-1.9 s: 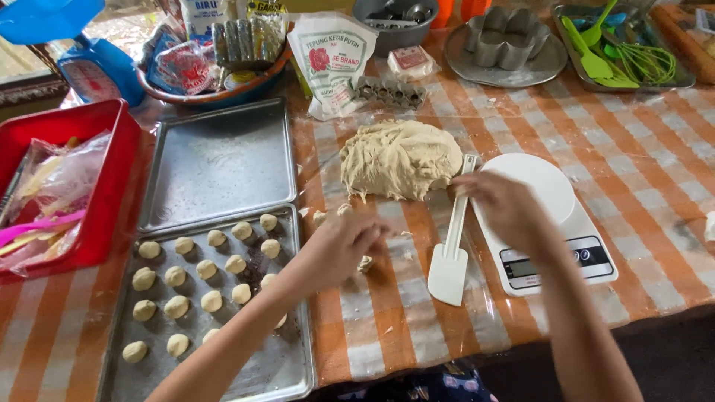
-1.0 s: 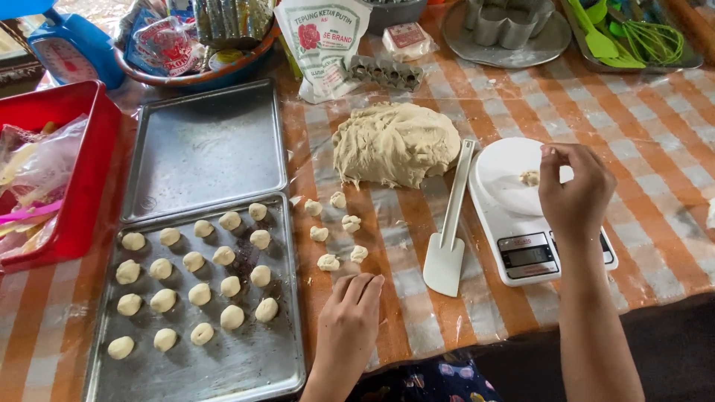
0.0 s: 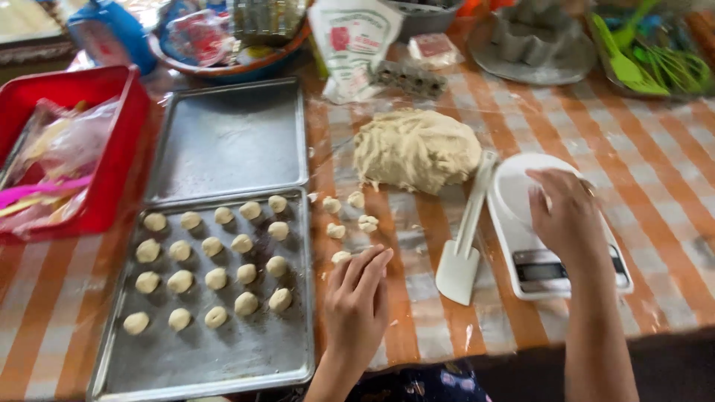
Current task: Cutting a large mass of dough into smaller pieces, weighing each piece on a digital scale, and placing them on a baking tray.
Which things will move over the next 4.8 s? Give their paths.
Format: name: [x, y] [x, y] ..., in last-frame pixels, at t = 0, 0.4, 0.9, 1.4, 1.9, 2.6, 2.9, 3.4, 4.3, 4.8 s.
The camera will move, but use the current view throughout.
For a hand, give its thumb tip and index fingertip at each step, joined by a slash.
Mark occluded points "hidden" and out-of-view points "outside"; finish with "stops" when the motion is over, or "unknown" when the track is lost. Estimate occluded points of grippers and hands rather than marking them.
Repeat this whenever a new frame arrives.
white plastic spatula: [469, 229] [469, 229] [469, 229] [469, 229] [468, 224] [495, 169] [437, 118] [452, 123] [422, 141] [437, 133]
small dough piece: [517, 197] [491, 204] [339, 278] hidden hidden hidden [348, 295] stops
left hand: [378, 269]/[388, 253] [310, 279]/[321, 262] [288, 289]/[297, 275] [357, 288]/[354, 278] [347, 300]/[355, 287] [378, 297]/[388, 275] [391, 206]/[396, 195] [391, 203]/[399, 191] [391, 201]/[400, 203] [388, 210]/[397, 204]
right hand: [544, 190]/[531, 174] [480, 221]/[477, 207] [351, 285]/[331, 271] [445, 225]/[453, 209] [455, 228]/[467, 202] [470, 201]/[501, 172] [423, 140]/[434, 132] [418, 157]/[418, 150] [406, 168]/[401, 163] [418, 169]/[413, 162]

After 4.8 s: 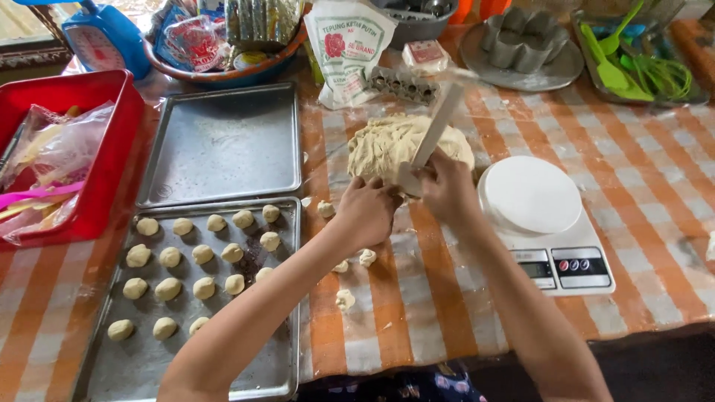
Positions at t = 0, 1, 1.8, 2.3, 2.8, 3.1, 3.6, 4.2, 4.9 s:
white plastic spatula: [433, 136] [472, 115] [457, 128] [433, 134] [426, 137] [405, 127] [498, 148] [470, 180] [470, 180]
left hand: [385, 212]/[394, 206] [406, 204]/[409, 207] [397, 197]/[393, 199] [386, 197]/[380, 194] [381, 199]/[379, 204] [380, 200]/[381, 203] [401, 219]/[405, 208] [413, 194]/[413, 183] [344, 253]/[346, 235]
right hand: [415, 172]/[410, 165] [437, 157]/[433, 150] [419, 160]/[420, 157] [408, 167]/[406, 154] [414, 170]/[406, 150] [404, 173]/[395, 151] [483, 181]/[503, 131] [408, 193]/[399, 177] [513, 186]/[526, 179]

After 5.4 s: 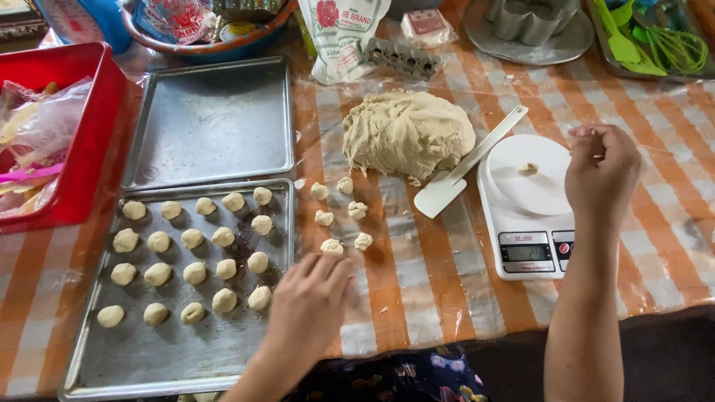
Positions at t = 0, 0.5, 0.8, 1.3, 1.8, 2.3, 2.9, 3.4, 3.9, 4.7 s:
white plastic spatula: [469, 163] [469, 163] [469, 163] [469, 163] [469, 163] [469, 163] [468, 164] [445, 131] [483, 87] [444, 119]
small dough piece: [527, 169] [527, 169] [527, 169] [527, 169] [485, 181] [360, 283] [367, 274] stops
left hand: [350, 280]/[351, 266] [374, 287]/[385, 277] [375, 286]/[379, 281] [390, 234]/[396, 211] [330, 221]/[330, 189] [295, 238]/[297, 221] [351, 217]/[366, 191] [356, 169]/[359, 169] [396, 168]/[403, 161] [395, 168]/[399, 163]
right hand: [593, 140]/[573, 137] [577, 145]/[562, 137] [568, 144]/[552, 139] [546, 163]/[521, 148] [475, 190]/[471, 180] [362, 283]/[351, 273] [464, 175]/[452, 173] [463, 191]/[418, 146] [443, 131]/[476, 95] [423, 148]/[423, 135]

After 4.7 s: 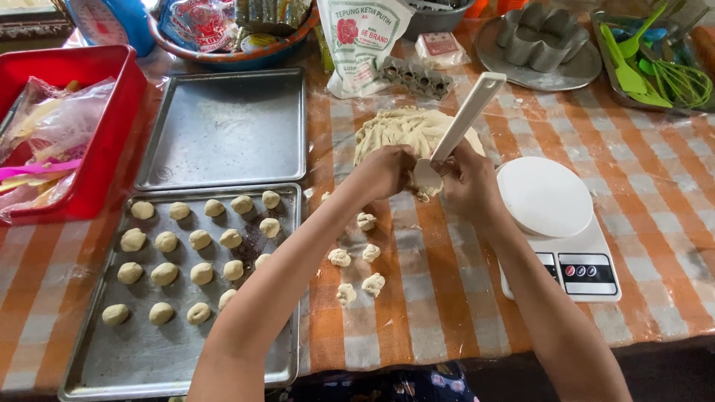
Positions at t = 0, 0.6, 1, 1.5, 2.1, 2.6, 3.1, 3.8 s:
white plastic spatula: [456, 134] [485, 132] [463, 128] [460, 140] [476, 129] [534, 108] [478, 123] [472, 123]
left hand: [403, 180]/[407, 175] [407, 173]/[415, 171] [403, 176]/[409, 173] [411, 182]/[418, 177] [407, 183]/[412, 180] [443, 210]/[450, 198] [425, 205]/[416, 206] [405, 206]/[395, 202]
right hand: [434, 161]/[435, 148] [454, 160]/[451, 152] [445, 166]/[444, 154] [439, 173]/[436, 167] [449, 166]/[451, 157] [487, 151]/[494, 144] [451, 169]/[459, 162] [447, 171]/[448, 162]

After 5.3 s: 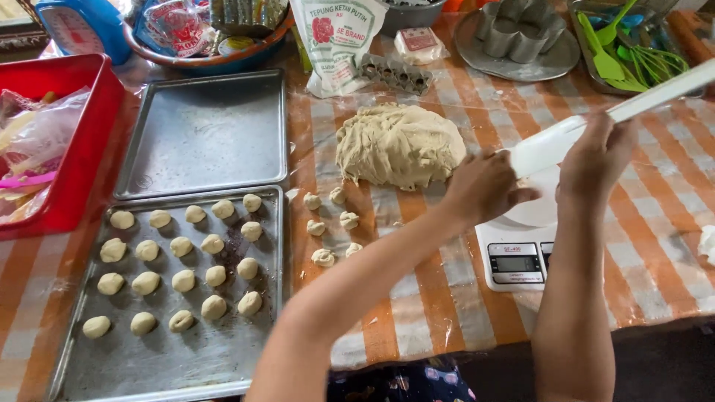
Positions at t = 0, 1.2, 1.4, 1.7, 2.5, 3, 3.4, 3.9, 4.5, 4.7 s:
white plastic spatula: [609, 116] [448, 186] [448, 186] [448, 186] [448, 186] [443, 182] [461, 151] [444, 120] [432, 120] [430, 124]
small dough piece: [523, 183] [511, 180] [511, 180] [464, 217] [329, 326] stops
left hand: [537, 195]/[495, 194] [373, 301]/[372, 284] [357, 288]/[359, 268] [321, 259]/[327, 238] [350, 203]/[347, 204] [375, 187]/[377, 187] [363, 183]/[371, 181] [395, 210]/[404, 192] [390, 210]/[397, 206] [389, 211]/[399, 203]
right hand: [597, 117]/[593, 119] [522, 171]/[520, 164] [505, 186]/[506, 178] [391, 268]/[373, 255] [429, 190]/[431, 177] [417, 181]/[425, 192] [454, 169]/[459, 158] [403, 153]/[399, 144] [405, 148]/[401, 148] [407, 154]/[404, 154]

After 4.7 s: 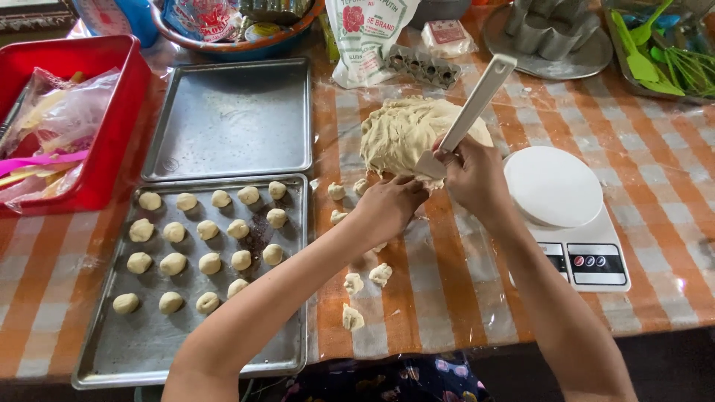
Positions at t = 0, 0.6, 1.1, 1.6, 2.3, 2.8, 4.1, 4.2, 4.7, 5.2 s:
white plastic spatula: [465, 119] [474, 116] [460, 137] [469, 118] [486, 171] [479, 176] stops
small dough piece: hidden hidden hidden hidden hidden hidden [552, 175] [547, 177] [520, 191] hidden
left hand: [414, 207]/[424, 199] [423, 203]/[426, 196] [411, 210]/[411, 206] [404, 206]/[409, 204] [416, 194]/[420, 189] [420, 188]/[428, 170] [391, 208]/[400, 203] [390, 207]/[399, 201] [387, 206]/[397, 200] [383, 205]/[394, 197]
right hand: [437, 150]/[435, 150] [445, 152]/[442, 151] [432, 159]/[426, 158] [444, 149]/[443, 149] [481, 180]/[495, 152] [436, 189]/[425, 164] [570, 160]/[557, 151] [549, 165]/[548, 153] [499, 204]/[495, 201] [382, 326]/[385, 326]

